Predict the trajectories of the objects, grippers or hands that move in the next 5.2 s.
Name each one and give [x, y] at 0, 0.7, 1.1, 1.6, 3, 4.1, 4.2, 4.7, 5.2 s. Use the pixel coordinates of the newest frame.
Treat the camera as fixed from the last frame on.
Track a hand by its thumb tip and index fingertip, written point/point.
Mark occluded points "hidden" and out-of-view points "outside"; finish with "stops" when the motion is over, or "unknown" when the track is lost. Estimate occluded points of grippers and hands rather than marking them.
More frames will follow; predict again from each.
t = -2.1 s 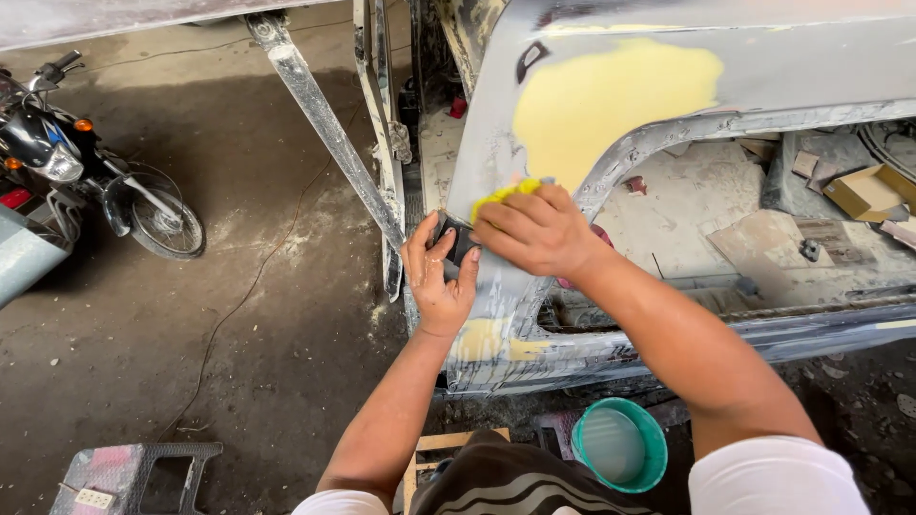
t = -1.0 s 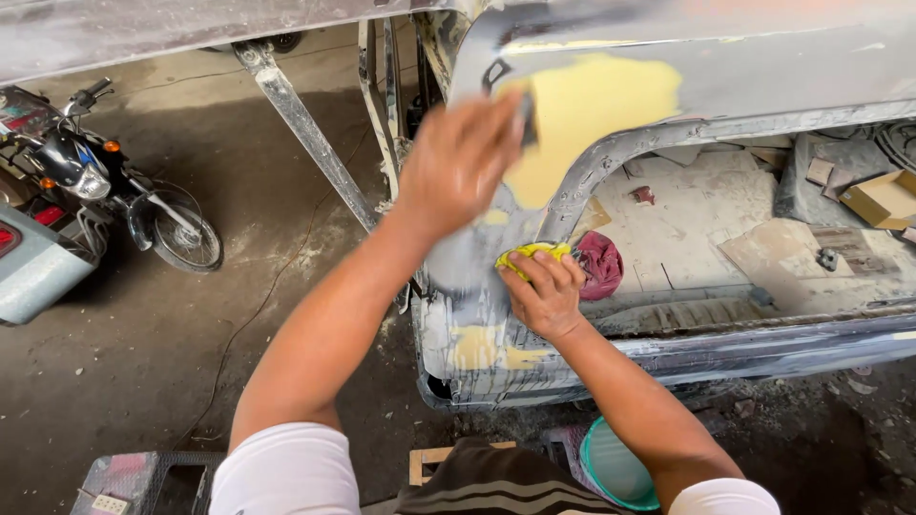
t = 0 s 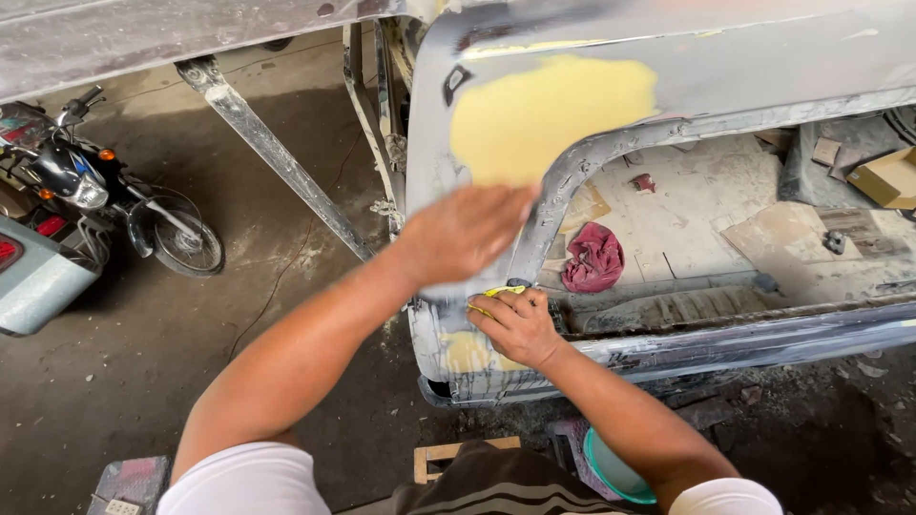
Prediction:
dark gray sanding block: [534, 126] [573, 55] [581, 68] [600, 58] [654, 60] [595, 70] [482, 75] [490, 161] [490, 229]
yellow cloth: [502, 295] [497, 301] [497, 304] [493, 304] [494, 303] [494, 306] [493, 305] [495, 304] [535, 167]
left hand: [515, 215]/[528, 189] [554, 118]/[563, 76] [564, 125]/[571, 87] [589, 117]/[589, 80] [625, 107]/[629, 75] [566, 105]/[576, 76] [498, 133]/[500, 91] [500, 184]/[497, 156] [501, 245]/[490, 229]
right hand: [489, 327]/[468, 315] [485, 324]/[469, 316] [483, 326]/[469, 319] [483, 329]/[468, 320] [483, 329]/[466, 320] [481, 329]/[467, 322] [482, 329]/[466, 321] [490, 322]/[471, 316] [542, 135]/[543, 125]

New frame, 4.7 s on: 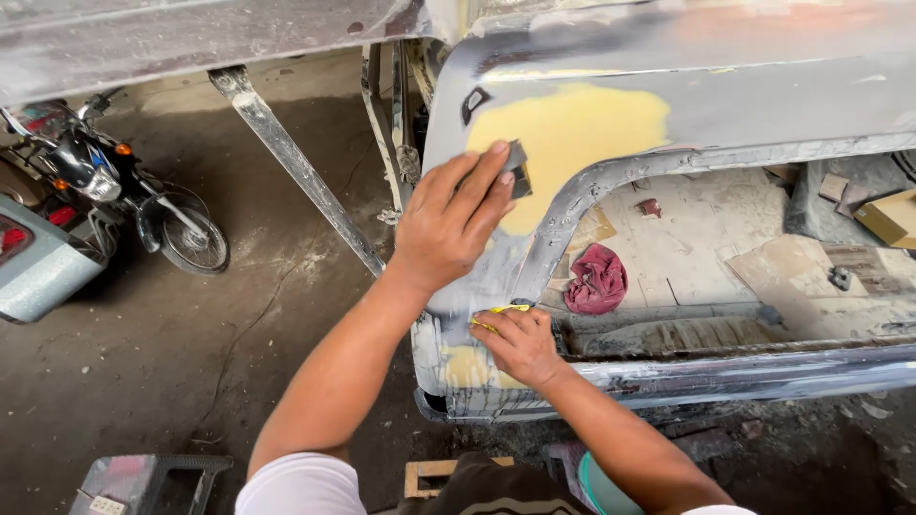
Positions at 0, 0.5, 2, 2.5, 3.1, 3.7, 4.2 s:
dark gray sanding block: [507, 172] [502, 239] [461, 186] [501, 183] [514, 253] hidden hidden
yellow cloth: [501, 313] [551, 180] [517, 260] [517, 269] [508, 289] [494, 304] [493, 302]
left hand: [515, 195]/[514, 167] [512, 255]/[502, 239] [475, 215]/[462, 195] [497, 216]/[494, 190] [499, 269]/[508, 246] [518, 252]/[533, 227] [520, 235]/[527, 209]
right hand: [495, 332]/[477, 324] [560, 148]/[562, 140] [496, 266]/[509, 251] [497, 275]/[507, 261] [494, 312]/[477, 299] [494, 329]/[466, 313] [495, 331]/[468, 313]

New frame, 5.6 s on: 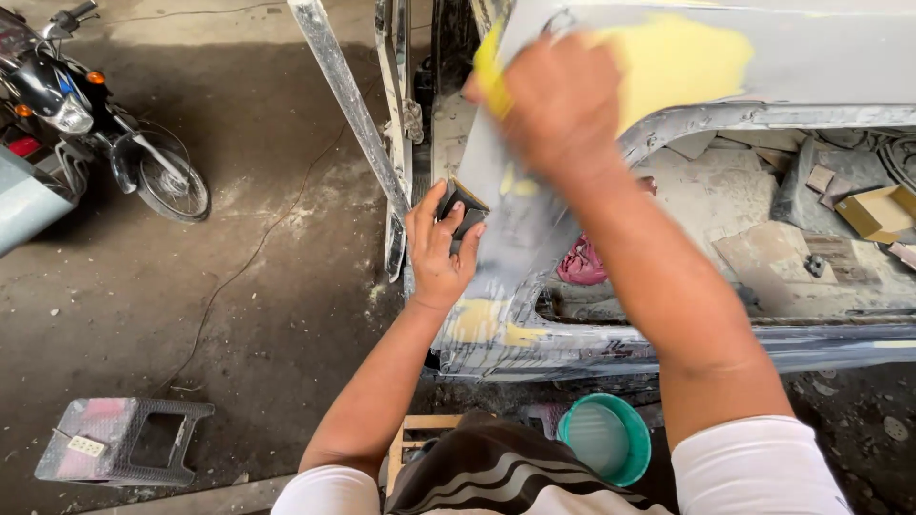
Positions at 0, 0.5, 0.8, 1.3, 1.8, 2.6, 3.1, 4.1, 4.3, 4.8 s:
dark gray sanding block: [462, 210] [475, 214] [504, 156] [484, 223] [540, 203] [649, 55] [670, 63] [709, 79] [680, 56] [550, 71]
yellow cloth: [495, 74] [562, 62] [600, 55] [533, 236] [526, 251] [518, 260] [518, 257] [480, 223] [480, 222] [524, 185]
left hand: [479, 224]/[461, 206] [489, 229]/[476, 212] [520, 173]/[510, 149] [500, 227]/[497, 214] [529, 216]/[546, 194] [624, 109]/[633, 72] [618, 146]/[631, 120] [657, 112]/[674, 87] [644, 85]/[663, 55] [562, 106]/[562, 68]

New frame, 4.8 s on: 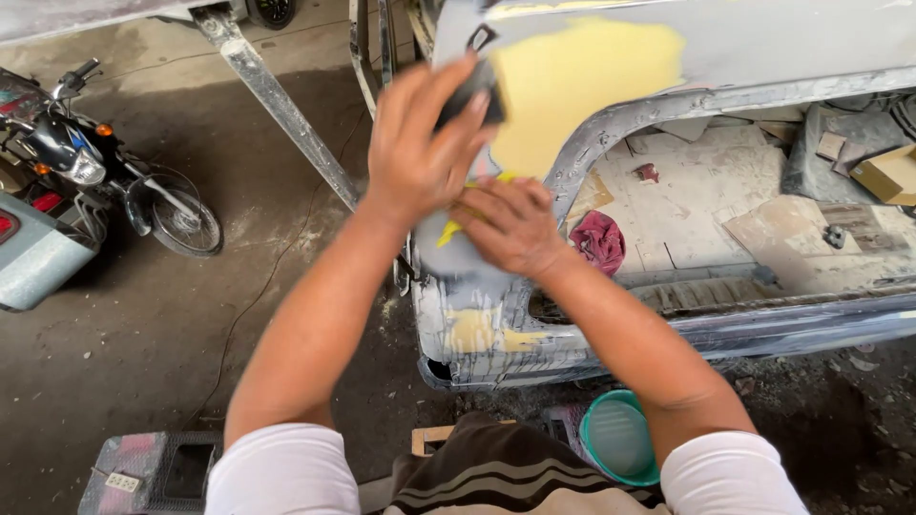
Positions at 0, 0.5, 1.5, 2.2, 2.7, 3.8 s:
dark gray sanding block: [472, 97] [465, 82] [496, 110] [530, 254] [521, 255] [488, 161]
yellow cloth: [475, 205] [551, 62] [542, 53] [542, 55] [554, 46] [565, 63]
left hand: [492, 128]/[482, 94] [485, 126]/[465, 96] [504, 160]/[499, 132] [513, 264]/[525, 242] [503, 267]/[508, 254] [500, 191]/[490, 171]
right hand: [464, 218]/[451, 207] [571, 13]/[574, 7] [541, 42]/[551, 21] [551, 59]/[554, 37] [555, 55]/[561, 31] [557, 62]/[566, 42]

